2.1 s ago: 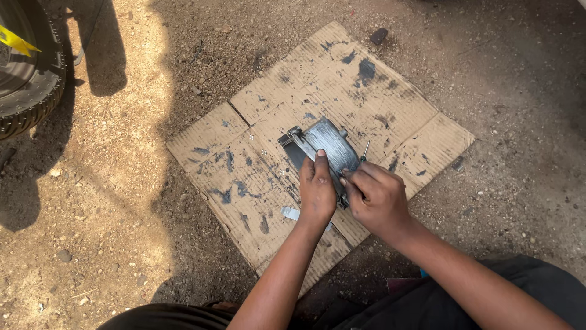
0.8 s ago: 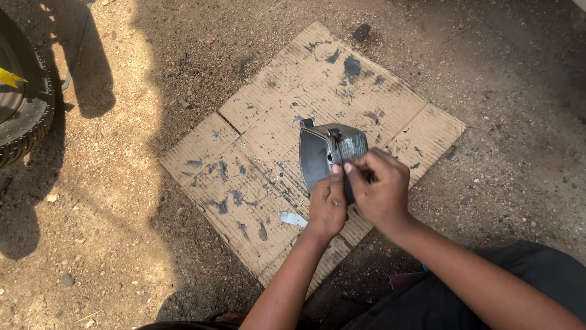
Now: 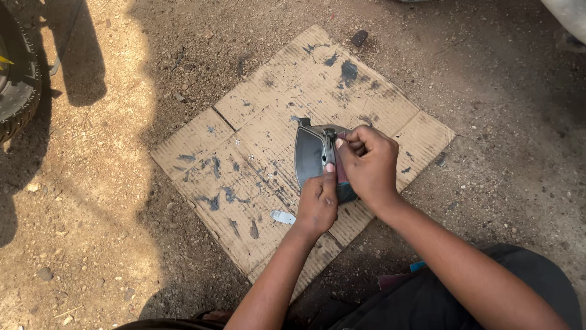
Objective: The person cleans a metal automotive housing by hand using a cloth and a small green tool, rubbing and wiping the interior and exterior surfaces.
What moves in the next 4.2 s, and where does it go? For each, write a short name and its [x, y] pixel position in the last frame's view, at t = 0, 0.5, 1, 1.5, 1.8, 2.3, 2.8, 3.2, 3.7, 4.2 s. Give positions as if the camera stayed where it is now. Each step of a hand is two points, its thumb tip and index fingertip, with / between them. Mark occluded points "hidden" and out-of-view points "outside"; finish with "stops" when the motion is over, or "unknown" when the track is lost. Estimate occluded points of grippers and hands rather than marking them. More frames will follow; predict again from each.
folded maroon sandpaper piece: [342, 163] [337, 193] [349, 171] [339, 195] [344, 196] [349, 188] [348, 198] [387, 146] [381, 148] [376, 147]
left hand: [328, 163]/[334, 192] [322, 164]/[334, 192] [331, 174]/[338, 203] [323, 168]/[331, 194] [327, 169]/[329, 198] [335, 173]/[334, 200] [335, 172]/[338, 199] [337, 172]/[335, 203] [331, 167]/[330, 199] [298, 154]/[315, 184]
right hand: [338, 150]/[344, 157] [335, 174]/[339, 181] [345, 164]/[349, 171] [338, 166]/[344, 175] [340, 169]/[346, 176] [346, 176]/[353, 181] [347, 176]/[350, 179] [383, 132]/[388, 136] [379, 134]/[380, 133] [388, 131]/[371, 126]

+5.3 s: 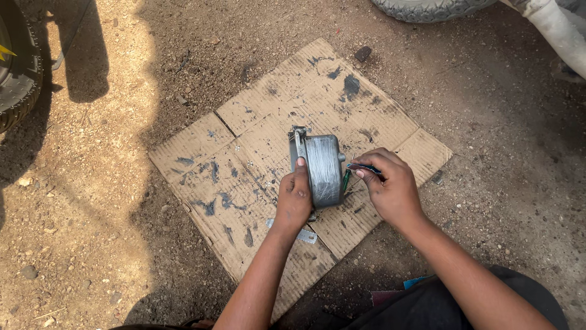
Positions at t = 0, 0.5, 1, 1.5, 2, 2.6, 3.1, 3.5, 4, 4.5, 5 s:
grey metal housing: [318, 169] [322, 183] [321, 184] [322, 186] [319, 187] [320, 186] [319, 172] [322, 174] [320, 179] [314, 186] [312, 188]
folded maroon sandpaper piece: [364, 169] [351, 174] [343, 169] [339, 172] [324, 194] [329, 173] [334, 169] [339, 166] [344, 162] stops
left hand: [302, 159]/[322, 183] [313, 161]/[311, 185] [313, 163]/[314, 184] [314, 164]/[312, 188] [314, 162]/[305, 191] [312, 159]/[303, 188] [311, 158]/[305, 186] [307, 155]/[302, 186] [307, 156]/[304, 184] stops
right hand: [359, 173]/[358, 163] [353, 176]/[351, 171] [355, 172]/[340, 170] [353, 173]/[335, 172] [348, 182]/[328, 183] [348, 174]/[329, 168] [331, 189]/[313, 191] [338, 190]/[320, 191] [350, 172]/[335, 171] [349, 194]/[327, 192] [342, 183]/[326, 183]

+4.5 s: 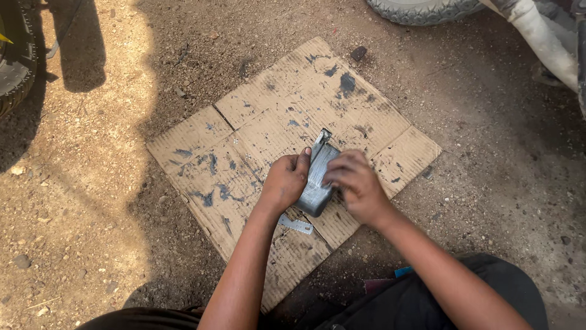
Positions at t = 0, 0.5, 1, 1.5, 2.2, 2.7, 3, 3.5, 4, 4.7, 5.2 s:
grey metal housing: [317, 177] [315, 178] [323, 174] [323, 176] [322, 177] [318, 180] [321, 178] [332, 168] [329, 160] [327, 172] [332, 167]
folded maroon sandpaper piece: [346, 154] [348, 153] [349, 152] [345, 152] [340, 152] [350, 156] [355, 159] [397, 128] [391, 135] [345, 158] [363, 158]
left hand: [311, 150]/[304, 178] [310, 152]/[304, 178] [312, 150]/[304, 179] [316, 152]/[306, 179] [310, 153]/[305, 181] [312, 152]/[306, 179] [311, 152]/[304, 181] [321, 155]/[310, 178] [313, 150]/[300, 178] [326, 164]/[309, 185] [336, 162]/[325, 183]
right hand: [350, 184]/[329, 182] [343, 174]/[329, 174] [350, 161]/[340, 157] [347, 181]/[330, 185] [350, 158]/[336, 154] [349, 179]/[329, 178] [360, 153]/[354, 148] [398, 128]/[396, 125] [392, 134]/[392, 131] [351, 162]/[348, 152] [355, 156]/[364, 153]

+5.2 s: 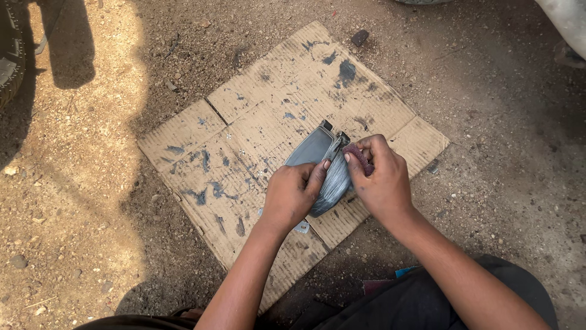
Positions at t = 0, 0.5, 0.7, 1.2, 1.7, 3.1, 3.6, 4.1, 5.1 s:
grey metal housing: [323, 168] [320, 161] [323, 167] [307, 164] [310, 162] [305, 166] [303, 168] [305, 168] [313, 166]
folded maroon sandpaper piece: [358, 158] [348, 164] [356, 156] [349, 159] [343, 163] [332, 171] [326, 164] [330, 194] [342, 177]
left hand: [327, 163]/[317, 184] [328, 161]/[319, 182] [329, 162]/[320, 183] [290, 142]/[304, 168] [291, 143]/[311, 160] [289, 155]/[309, 180] [307, 159]/[323, 187] [298, 159]/[326, 173] [312, 156]/[327, 186]
right hand: [349, 156]/[358, 152] [339, 157]/[349, 158] [345, 155]/[355, 156] [315, 217]/[316, 210] [341, 168]/[342, 155] [327, 171]/[335, 173] [325, 167]/[336, 175] [327, 188]/[336, 196] [334, 173]/[345, 183]

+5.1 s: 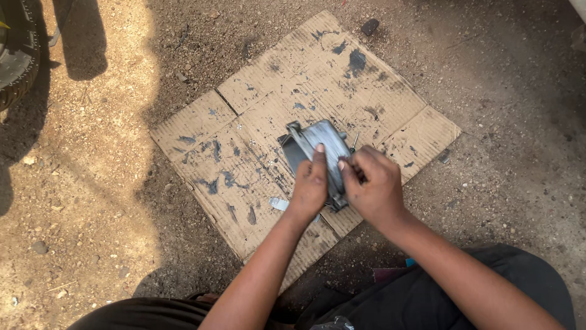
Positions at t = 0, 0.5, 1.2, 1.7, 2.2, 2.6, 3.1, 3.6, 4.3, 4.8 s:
folded maroon sandpaper piece: [348, 166] [349, 150] [347, 168] [337, 177] [341, 167] [346, 168] [351, 147] [359, 136] [353, 148] [348, 168]
left hand: [317, 146]/[331, 176] [325, 144]/[329, 179] [305, 138]/[308, 170] [312, 140]/[326, 175] [317, 140]/[325, 177] [317, 140]/[321, 178] [330, 144]/[334, 179] [306, 137]/[310, 172] [319, 146]/[322, 172] [318, 145]/[323, 169]
right hand: [339, 162]/[351, 172] [344, 150]/[353, 158] [343, 173]/[349, 175] [337, 170]/[343, 177] [339, 153]/[349, 164] [343, 164]/[348, 171] [346, 147]/[354, 155] [358, 139]/[366, 146] [350, 155]/[357, 153] [359, 164]/[353, 167]

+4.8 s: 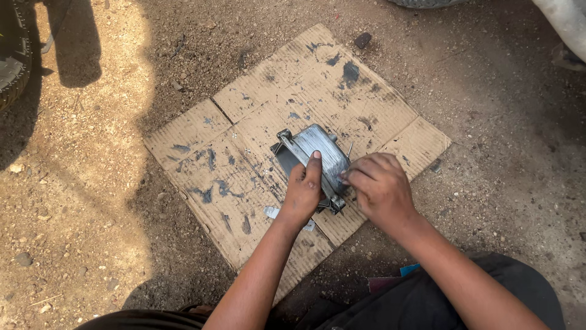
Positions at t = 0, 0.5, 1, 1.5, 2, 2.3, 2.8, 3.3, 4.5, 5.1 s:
folded maroon sandpaper piece: [345, 176] [346, 160] [337, 180] [343, 183] [347, 168] [358, 167] [352, 172] [360, 149] [390, 131] [338, 159]
left hand: [316, 153]/[320, 177] [320, 156]/[322, 179] [315, 153]/[317, 179] [319, 154]/[320, 182] [320, 155]/[319, 184] [323, 156]/[325, 186] [313, 154]/[318, 189] [314, 158]/[312, 193] [307, 155]/[307, 189] [296, 148]/[296, 181]
right hand: [356, 172]/[350, 175] [355, 162]/[344, 161] [341, 174]/[339, 176] [345, 187]/[345, 185] [345, 177]/[348, 177] [354, 172]/[355, 173] [355, 172]/[353, 170] [366, 159]/[357, 160] [383, 133]/[384, 132] [340, 156]/[341, 142]

